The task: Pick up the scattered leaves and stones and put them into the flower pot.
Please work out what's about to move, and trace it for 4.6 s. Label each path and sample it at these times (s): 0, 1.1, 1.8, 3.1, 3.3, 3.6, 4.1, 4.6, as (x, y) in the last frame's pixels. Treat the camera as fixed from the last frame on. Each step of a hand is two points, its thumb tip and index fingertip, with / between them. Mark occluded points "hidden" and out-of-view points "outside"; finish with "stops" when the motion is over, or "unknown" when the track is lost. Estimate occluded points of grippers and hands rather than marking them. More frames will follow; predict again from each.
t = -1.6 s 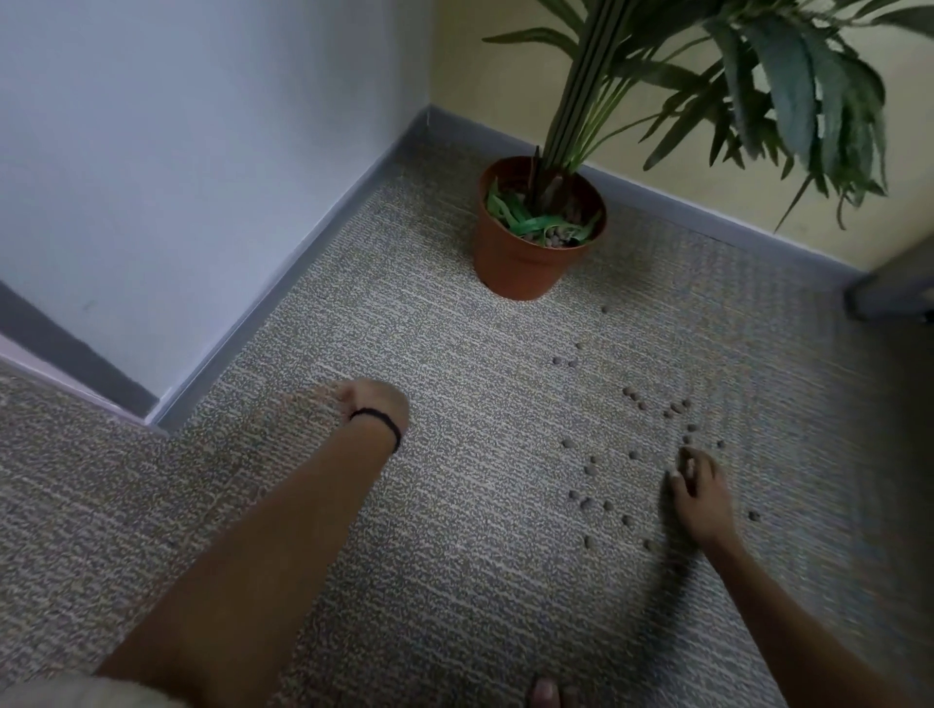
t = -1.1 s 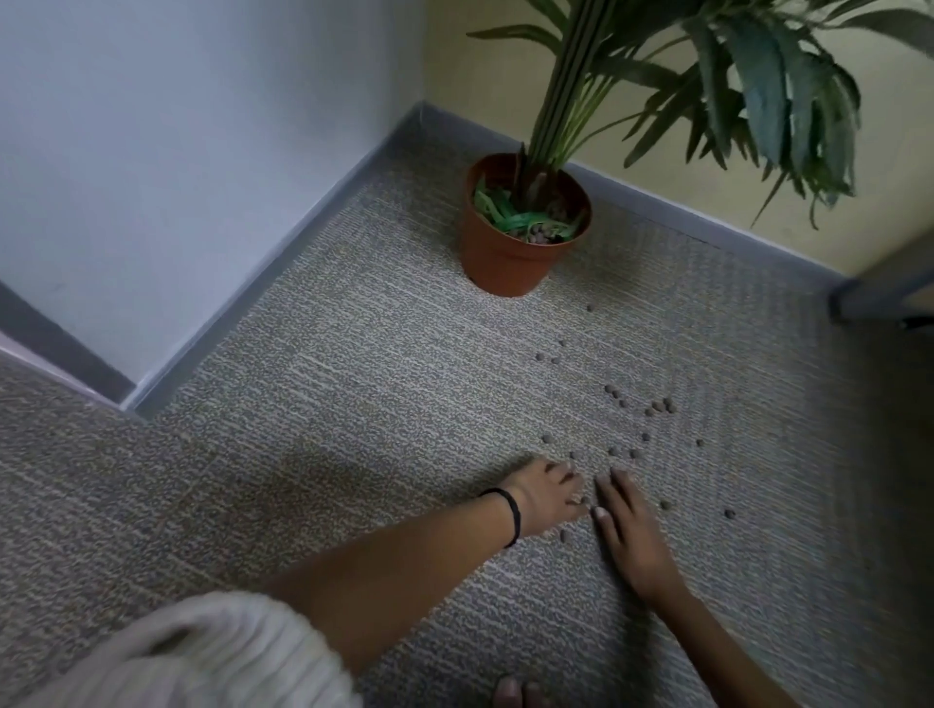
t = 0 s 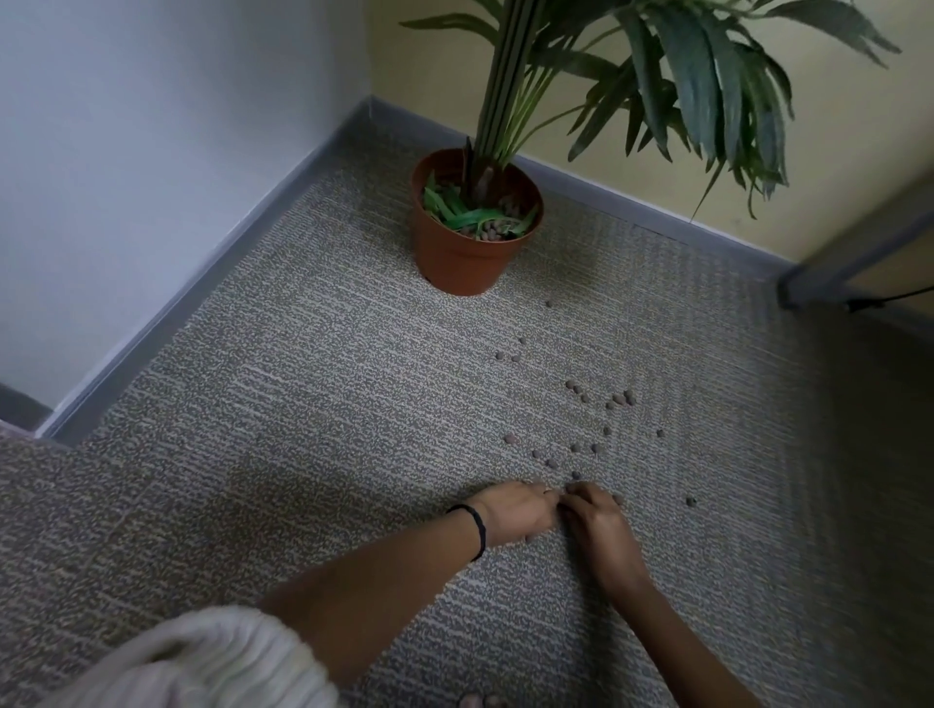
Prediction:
handful of brown pebbles: (546, 504) (443, 400) (469, 185) hidden hidden hidden hidden hidden
handful of brown pebbles: (581, 499) (574, 493) (544, 216) hidden hidden hidden hidden hidden
pair of brown pebbles: (543, 458) (543, 458) hidden (515, 429) (514, 423) (513, 314) (496, 190) hidden
few brown pebbles: (593, 442) (593, 442) (593, 442) (580, 439) (578, 443) (574, 446) (574, 388) (511, 171)
left hand: (524, 505)/(534, 506) (450, 404)/(458, 405) (484, 158)/(491, 170) (487, 438)/(503, 444) (495, 433)/(503, 435) (506, 330)/(503, 325) (486, 197)/(469, 188) (329, 395)/(346, 359)
right hand: (568, 516)/(557, 499) (569, 501)/(556, 488) (547, 193)/(535, 186) (565, 457)/(562, 435) (573, 456)/(567, 434) (572, 453)/(564, 436) (560, 383)/(559, 375) (501, 160)/(500, 162)

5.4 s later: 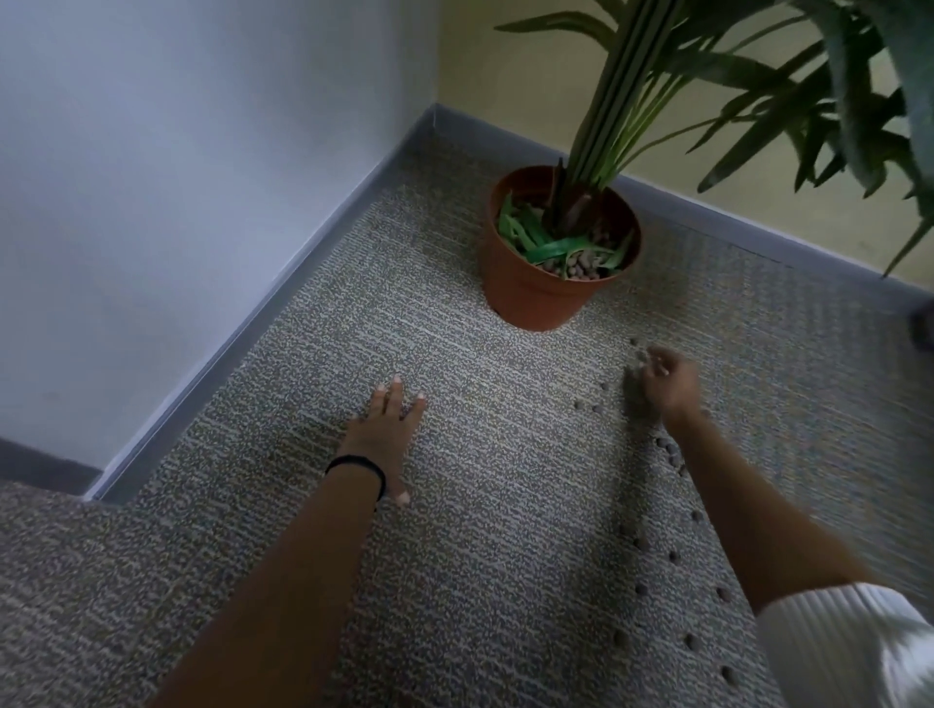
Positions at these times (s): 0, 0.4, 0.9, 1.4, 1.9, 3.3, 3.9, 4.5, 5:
handful of small brown pebbles: (593, 400) (593, 400) (596, 397) (595, 435) (702, 458) (624, 250) hidden hidden hidden
few brown pebbles: hidden hidden hidden hidden (633, 551) (633, 551) (633, 551) (641, 563) (648, 573)
left hand: (401, 492)/(417, 392) (400, 494)/(418, 392) (400, 493)/(418, 391) (400, 494)/(418, 391) (405, 490)/(417, 387) (404, 492)/(418, 388) (562, 477)/(577, 445) (666, 593)/(659, 527) (646, 644)/(665, 562)
right hand: (640, 366)/(647, 353) (632, 365)/(623, 353) (596, 393)/(594, 374) (598, 449)/(578, 421) (691, 453)/(697, 450) (640, 239)/(615, 222) (791, 525)/(785, 532) (703, 592)/(713, 548) (690, 661)/(716, 627)

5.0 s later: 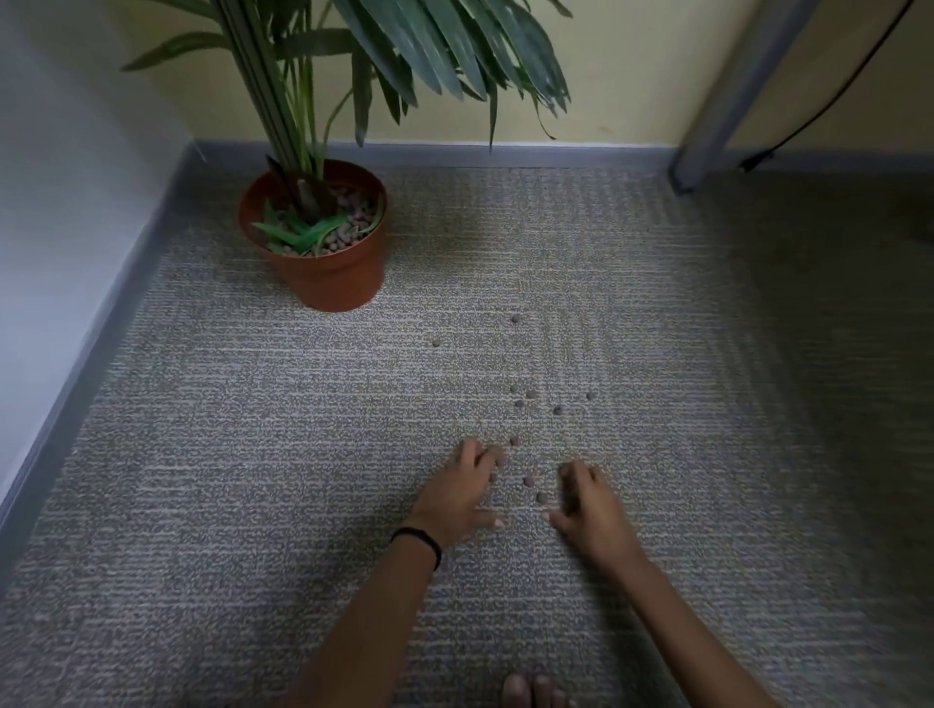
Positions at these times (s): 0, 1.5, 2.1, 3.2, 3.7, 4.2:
few brown pebbles: (493, 461) (474, 448) (385, 417) hidden hidden hidden
handful of brown pebbles: (536, 488) (503, 434) (481, 424) (356, 208) hidden hidden
left hand: (504, 515)/(503, 447) (481, 452)/(487, 445) (388, 407)/(402, 403) (330, 466)/(300, 408) (328, 465)/(299, 409) (328, 457)/(301, 410)
right hand: (545, 512)/(560, 477) (486, 447)/(499, 424) (463, 450)/(476, 422) (374, 208)/(348, 189) (367, 223)/(361, 212) (507, 336)/(502, 316)

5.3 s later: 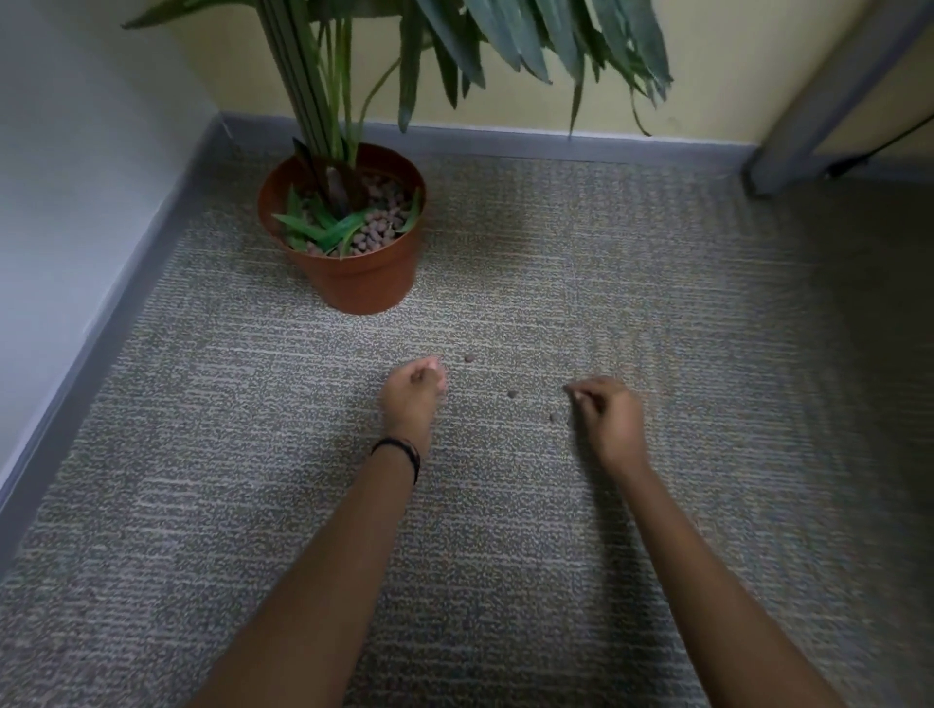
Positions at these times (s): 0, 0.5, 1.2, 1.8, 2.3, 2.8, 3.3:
brown clay pebble: (429, 375) (453, 361) (444, 382) (491, 394) (491, 386) (337, 244) (304, 209)
brown clay pebble: (468, 358) (465, 358) (453, 380) (498, 393) (497, 386) (342, 241) (304, 210)
brown clay pebble: (511, 394) (511, 394) (511, 394) (515, 394) (510, 384) (346, 237) (296, 205)
brown clay pebble: (572, 390) (569, 417) (641, 428) (667, 438) (662, 436) (407, 247) (391, 207)
brown clay pebble: (552, 418) (546, 418) (625, 426) (646, 436) (645, 435) (406, 253) (411, 225)
brown clay pebble: (632, 433) (632, 433) (620, 426) (641, 435) (640, 430) (398, 246) (398, 219)
left hand: (433, 365)/(441, 359) (448, 363)/(469, 363) (449, 382)/(464, 374) (508, 394)/(513, 384) (492, 386)/(511, 381) (354, 233)/(363, 233) (281, 158)/(315, 168)
right hand: (581, 395)/(568, 389) (563, 435)/(541, 404) (630, 440)/(616, 417) (652, 452)/(636, 429) (646, 437)/(642, 427) (391, 257)/(392, 249) (421, 219)/(408, 199)

